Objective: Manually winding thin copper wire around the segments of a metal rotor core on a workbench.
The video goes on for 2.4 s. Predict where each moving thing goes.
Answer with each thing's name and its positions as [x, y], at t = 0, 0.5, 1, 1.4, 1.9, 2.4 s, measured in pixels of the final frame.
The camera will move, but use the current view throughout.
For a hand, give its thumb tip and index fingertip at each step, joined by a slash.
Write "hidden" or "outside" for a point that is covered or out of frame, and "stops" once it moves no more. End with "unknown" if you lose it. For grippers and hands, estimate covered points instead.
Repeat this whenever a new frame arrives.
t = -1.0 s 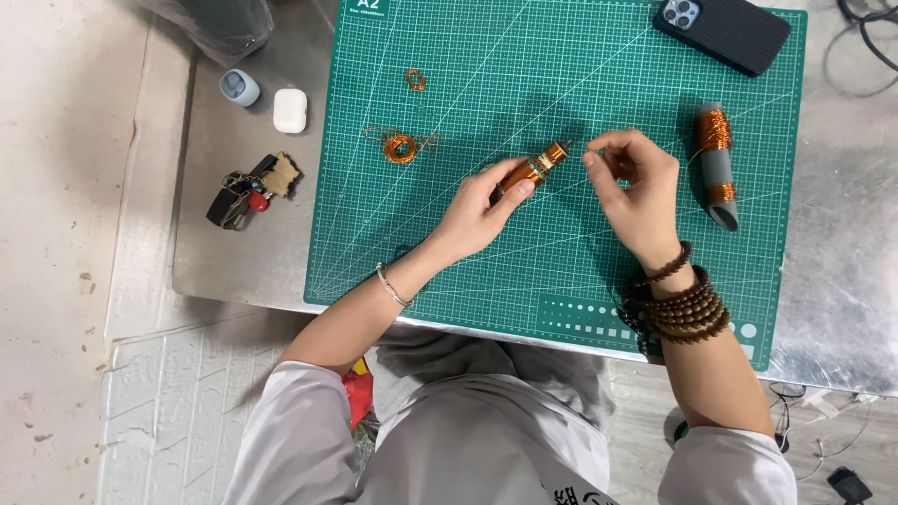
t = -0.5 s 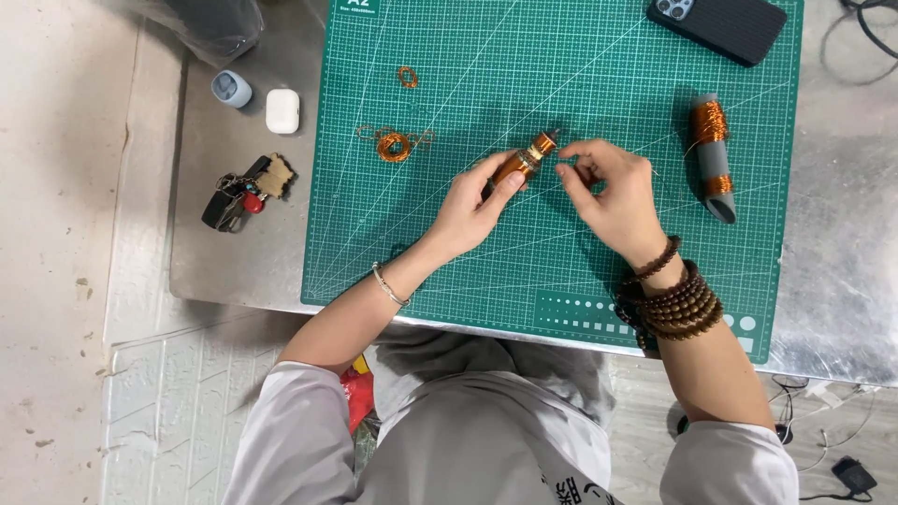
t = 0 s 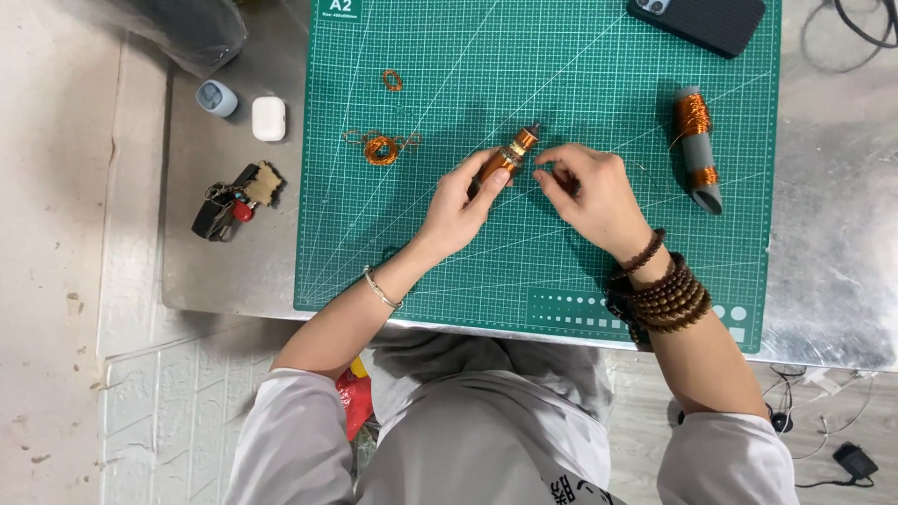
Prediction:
right hand: [541, 171]/[537, 161] [522, 176]/[519, 173] [548, 154]/[544, 152] [528, 166]/[529, 164] [528, 163]/[526, 154] [521, 173]/[523, 172]

